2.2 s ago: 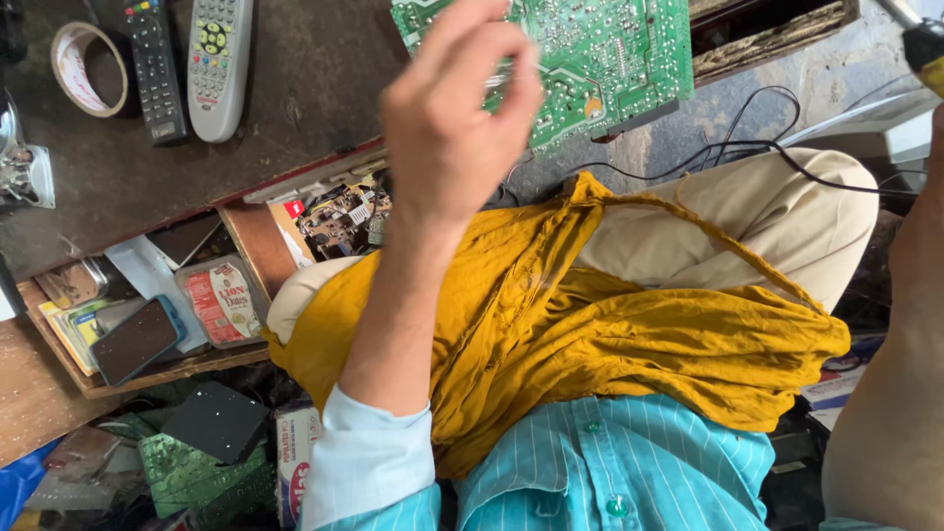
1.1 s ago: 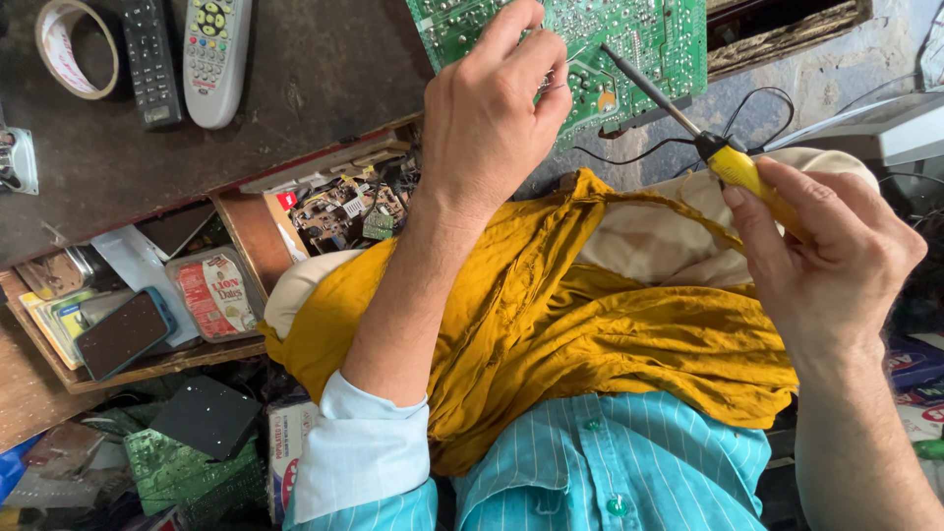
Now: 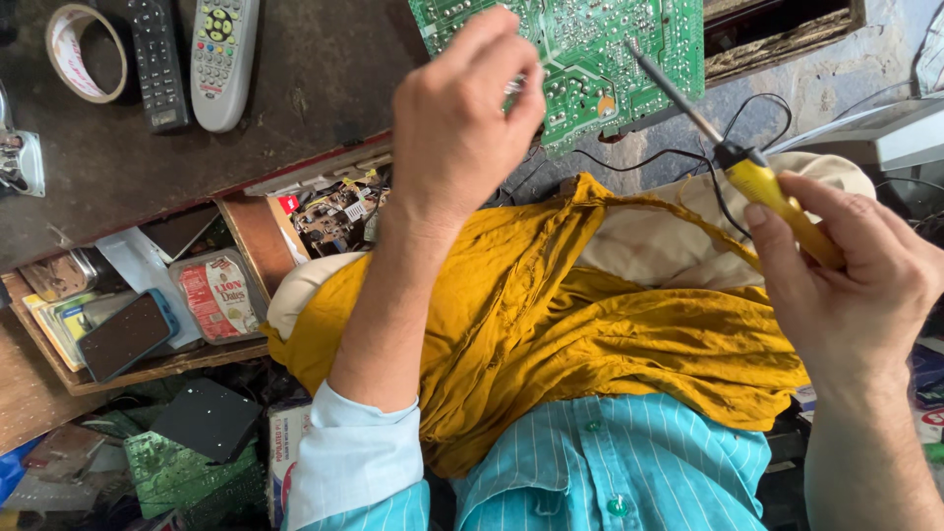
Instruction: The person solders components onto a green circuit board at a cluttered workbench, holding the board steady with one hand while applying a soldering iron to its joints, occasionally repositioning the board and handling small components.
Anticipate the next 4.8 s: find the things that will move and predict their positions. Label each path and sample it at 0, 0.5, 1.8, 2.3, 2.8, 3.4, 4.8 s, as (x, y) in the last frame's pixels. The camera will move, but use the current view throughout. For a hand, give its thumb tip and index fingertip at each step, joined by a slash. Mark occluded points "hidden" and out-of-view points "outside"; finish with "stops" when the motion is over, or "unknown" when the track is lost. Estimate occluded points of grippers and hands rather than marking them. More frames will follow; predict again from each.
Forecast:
yellow-handled soldering iron: (739, 164) (702, 165) (706, 159) (711, 160) (710, 158) (812, 72) (820, 40)
bundle of solder wire: (515, 86) (558, 79) (485, 73) (482, 71) (477, 67) (436, 42) (669, 178)
large green circuit board: (575, 43) (579, 43) (585, 36) (585, 36) (585, 36) (591, 19) (594, 18)
left hand: (529, 67)/(522, 68) (552, 73)/(544, 74) (503, 50)/(490, 51) (500, 50)/(485, 49) (503, 42)/(480, 46) (469, 10)/(446, 18) (699, 173)/(695, 160)
right hand: (762, 213)/(792, 182) (726, 207)/(748, 169) (728, 204)/(753, 171) (731, 205)/(756, 170) (735, 205)/(757, 171) (794, 112)/(775, 124) (735, 131)/(770, 99)

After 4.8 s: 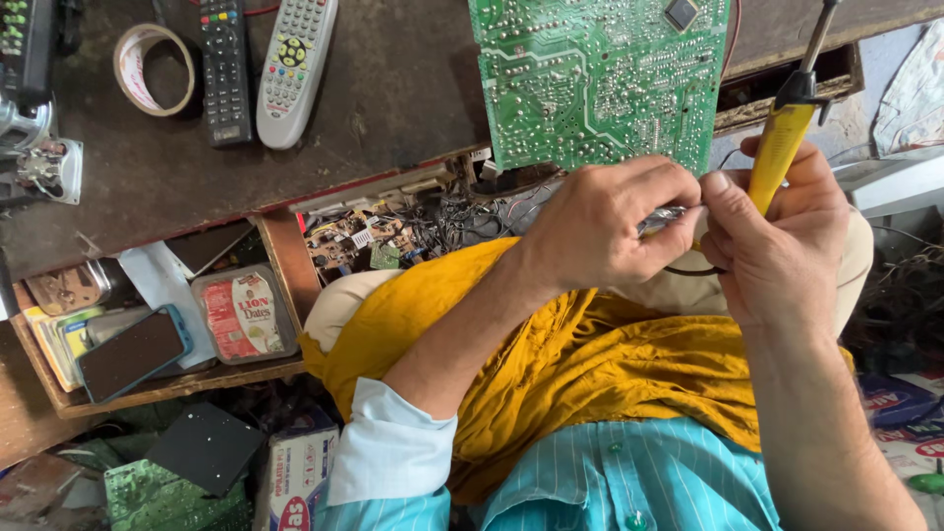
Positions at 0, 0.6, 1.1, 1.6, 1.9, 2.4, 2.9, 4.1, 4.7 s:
yellow-handled soldering iron: (794, 103) (810, 111) (786, 102) (721, 155) (710, 151) (702, 147) (702, 147) (728, 142) (708, 148)
bundle of solder wire: (662, 218) (664, 209) (596, 152) (530, 79) stops
large green circuit board: (608, 66) (608, 66) (608, 66) (614, 85) stops
left hand: (692, 215)/(688, 203) (697, 213)/(697, 190) (624, 137)/(622, 130) (557, 60)/(544, 55) (556, 62)/(543, 59) (555, 66)/(542, 62) (558, 67)/(547, 62) stops
right hand: (722, 179)/(751, 152) (728, 188)/(764, 158) (731, 175)/(762, 149) (735, 193)/(762, 167) (727, 188)/(753, 159) (717, 186)/(742, 151) (722, 188)/(740, 156) (739, 183)/(765, 154) (723, 189)/(746, 153)

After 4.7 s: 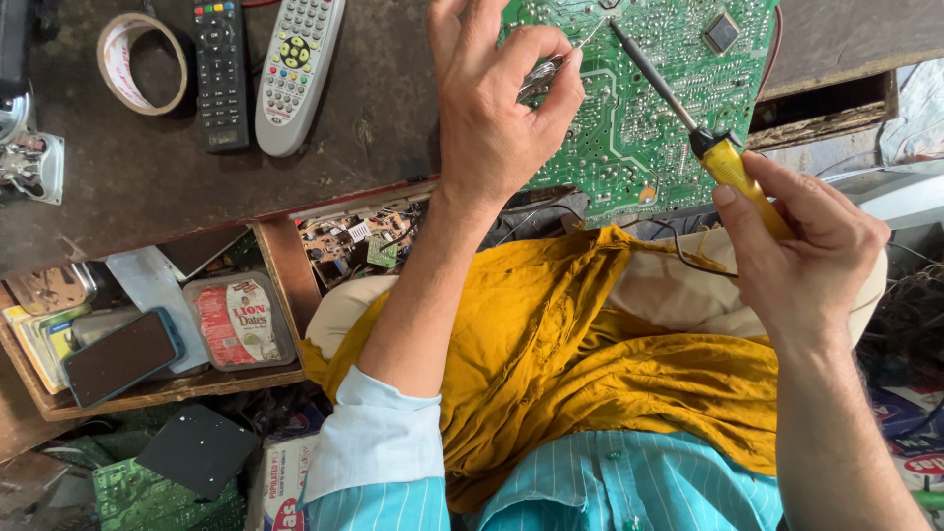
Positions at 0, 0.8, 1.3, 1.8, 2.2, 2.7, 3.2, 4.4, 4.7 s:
yellow-handled soldering iron: (715, 150) (722, 146) (733, 145) (725, 145) (726, 145) (728, 146) (730, 147) (746, 122) (757, 116)
bundle of solder wire: (540, 75) (537, 67) (554, 73) (557, 68) (562, 64) (540, 63) (539, 64) (655, 202) (657, 194)
left hand: (570, 53)/(556, 52) (570, 46)/(556, 44) (581, 55)/(571, 52) (582, 51)/(572, 45) (582, 50)/(570, 48) (571, 43)/(557, 44) (570, 41)/(555, 45) (688, 216)/(696, 197) (688, 214)/(691, 188)
right hand: (728, 193)/(753, 157) (741, 189)/(764, 158) (749, 183)/(777, 157) (740, 187)/(765, 153) (740, 187)/(765, 152) (744, 188)/(772, 155) (744, 185)/(772, 152) (719, 194)/(748, 146) (720, 193)/(759, 142)

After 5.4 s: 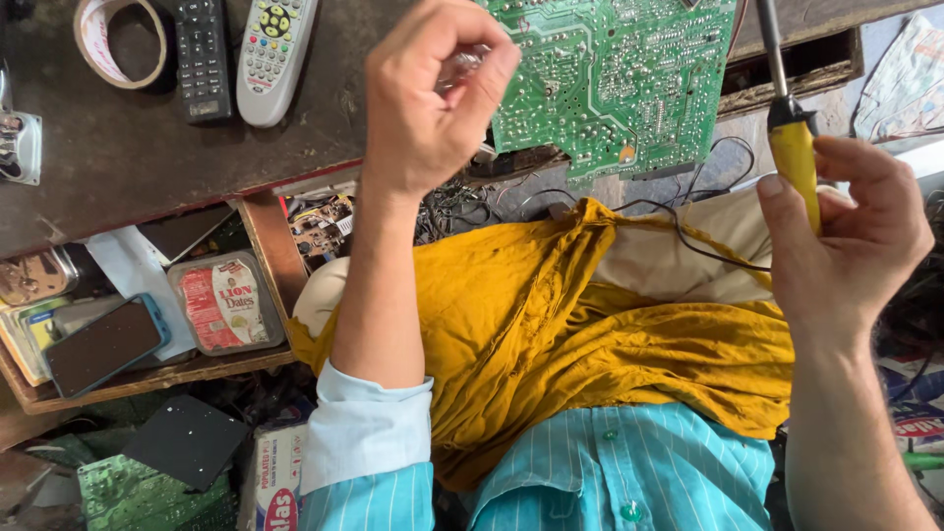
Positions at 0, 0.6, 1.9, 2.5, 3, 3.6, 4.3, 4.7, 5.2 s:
yellow-handled soldering iron: (789, 125) (721, 145) (852, 103) (745, 143) (708, 156) (690, 154) (686, 156) (684, 157) (676, 157)
bundle of solder wire: (462, 65) (445, 39) (397, 22) (464, 52) (496, 76) (510, 89) stops
left hand: (510, 46)/(504, 55) (489, 16)/(472, 21) outside/(419, 5) (511, 33)/(488, 39) (537, 56)/(513, 61) (549, 75)/(527, 74) stops
right hand: (773, 173)/(816, 149) (734, 186)/(759, 167) (840, 162)/(882, 128) (760, 188)/(784, 165) (725, 197)/(750, 167) (708, 193)/(731, 165) (706, 198)/(725, 168) (702, 199)/(718, 172) (693, 193)/(709, 164)

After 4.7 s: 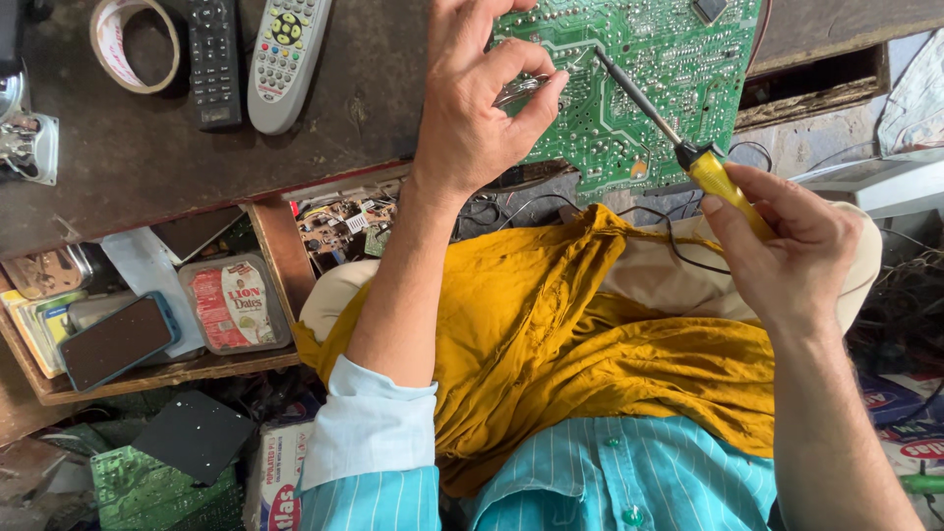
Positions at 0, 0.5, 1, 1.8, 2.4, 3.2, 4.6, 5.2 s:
bundle of solder wire: (519, 89) (521, 88) (517, 77) (527, 72) (527, 74) (515, 71) (541, 78) (544, 76)
left hand: (558, 76)/(538, 75) (563, 75)/(540, 74) (558, 60)/(534, 65) (567, 58)/(543, 61) (566, 59)/(545, 59) (555, 49)/(531, 54) (580, 64)/(556, 63) (582, 59)/(559, 61)
right hand: (716, 204)/(733, 178) (707, 199)/(725, 169) (711, 197)/(728, 169) (717, 191)/(735, 168) (711, 193)/(726, 164) (705, 198)/(723, 172) (736, 198)/(755, 170) (735, 203)/(755, 175)

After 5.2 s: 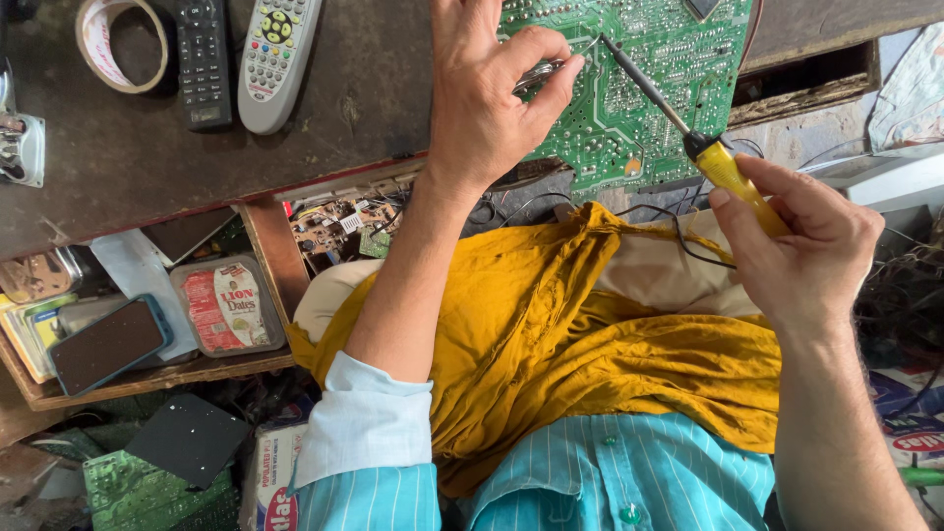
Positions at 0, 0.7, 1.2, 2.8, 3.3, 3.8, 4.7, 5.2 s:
yellow-handled soldering iron: (708, 152) (742, 151) (862, 63) hidden hidden hidden (741, 148) (736, 149)
right hand: (729, 199)/(748, 172) (766, 189)/(790, 160) (869, 89)/(877, 63) unknown

